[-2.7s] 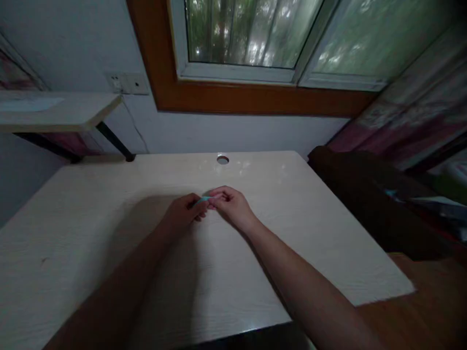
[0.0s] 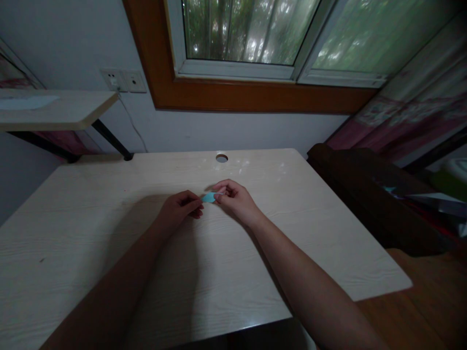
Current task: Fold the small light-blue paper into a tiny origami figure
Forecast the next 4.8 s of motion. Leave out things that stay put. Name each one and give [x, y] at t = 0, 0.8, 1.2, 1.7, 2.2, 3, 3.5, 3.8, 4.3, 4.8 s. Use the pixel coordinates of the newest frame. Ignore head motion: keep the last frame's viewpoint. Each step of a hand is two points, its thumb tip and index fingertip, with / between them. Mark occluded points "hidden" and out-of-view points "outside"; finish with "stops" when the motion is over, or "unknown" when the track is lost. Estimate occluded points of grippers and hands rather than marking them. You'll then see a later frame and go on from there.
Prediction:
left hand: [203, 201]/[200, 205] [203, 203]/[200, 208] [202, 202]/[199, 207] [194, 194]/[198, 202] [203, 202]/[201, 208] [194, 189]/[195, 192] [197, 195]/[203, 205] [198, 198]/[201, 204] stops
right hand: [215, 197]/[214, 190] [214, 198]/[212, 190] [215, 197]/[213, 190] [216, 195]/[215, 189] [211, 201]/[209, 193] [215, 192]/[215, 184] [213, 199]/[206, 195] [211, 204]/[201, 199] [209, 199]/[204, 195] [208, 200]/[206, 197]

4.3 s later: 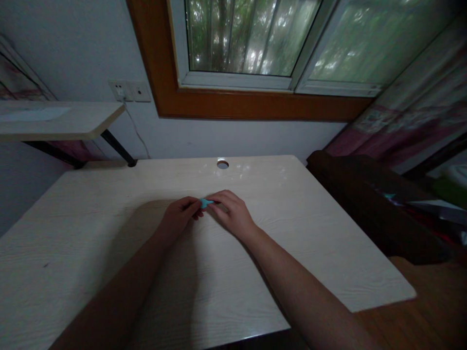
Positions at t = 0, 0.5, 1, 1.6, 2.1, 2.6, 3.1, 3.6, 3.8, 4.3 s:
left hand: [201, 203]/[203, 208] [202, 203]/[203, 207] [203, 203]/[202, 197] [200, 200]/[196, 198] [200, 199]/[196, 199] stops

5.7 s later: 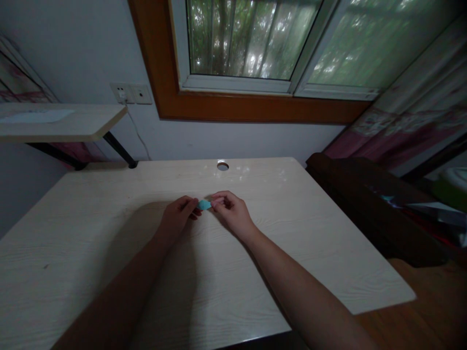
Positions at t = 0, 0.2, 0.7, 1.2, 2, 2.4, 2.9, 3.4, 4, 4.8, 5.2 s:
left hand: [199, 201]/[199, 207] [205, 208]/[204, 204] [203, 206]/[200, 200] [202, 206]/[201, 198] [203, 207]/[201, 204] [201, 204]/[200, 205] [200, 202]/[199, 204] [199, 202]/[198, 204] [200, 202]/[194, 203] [203, 207]/[202, 204] [203, 208]/[203, 203]
right hand: [212, 204]/[212, 198] [211, 205]/[210, 200] [212, 203]/[211, 200] [207, 213]/[203, 206] [210, 208]/[207, 211] [208, 212]/[206, 211] [209, 209]/[211, 204] stops

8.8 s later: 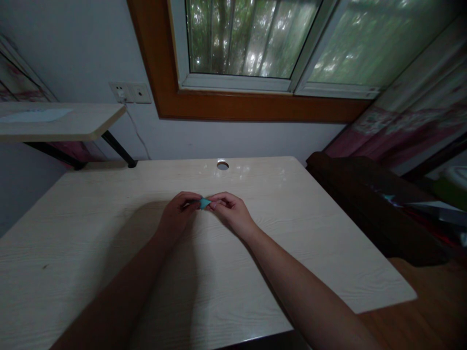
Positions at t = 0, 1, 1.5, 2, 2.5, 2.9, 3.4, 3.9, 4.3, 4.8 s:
left hand: [199, 203]/[200, 200] [205, 209]/[204, 209] [204, 208]/[204, 209] [203, 208]/[203, 208] [203, 209]/[204, 210] [204, 211]/[205, 210] [203, 209]/[205, 207] [203, 210]/[205, 208] [201, 208]/[202, 207] [199, 206]/[200, 206]

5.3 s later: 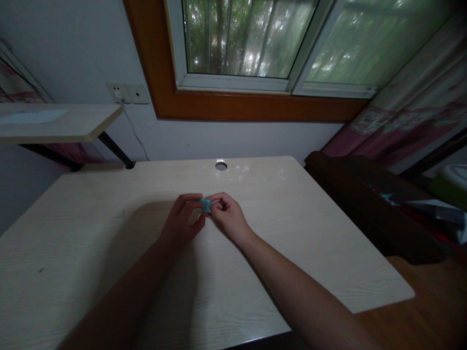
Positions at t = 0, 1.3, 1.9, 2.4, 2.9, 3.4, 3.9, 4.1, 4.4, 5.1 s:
left hand: [203, 213]/[205, 207] [199, 209]/[198, 200] [198, 207]/[195, 201] [199, 205]/[197, 201] [200, 209]/[204, 203] [202, 211]/[204, 209] [202, 212]/[203, 210] stops
right hand: [207, 207]/[210, 202] [204, 208]/[204, 206] [203, 211]/[201, 206] [205, 208]/[203, 205] [210, 202]/[210, 202] [211, 201]/[210, 201] [210, 210]/[207, 208] stops

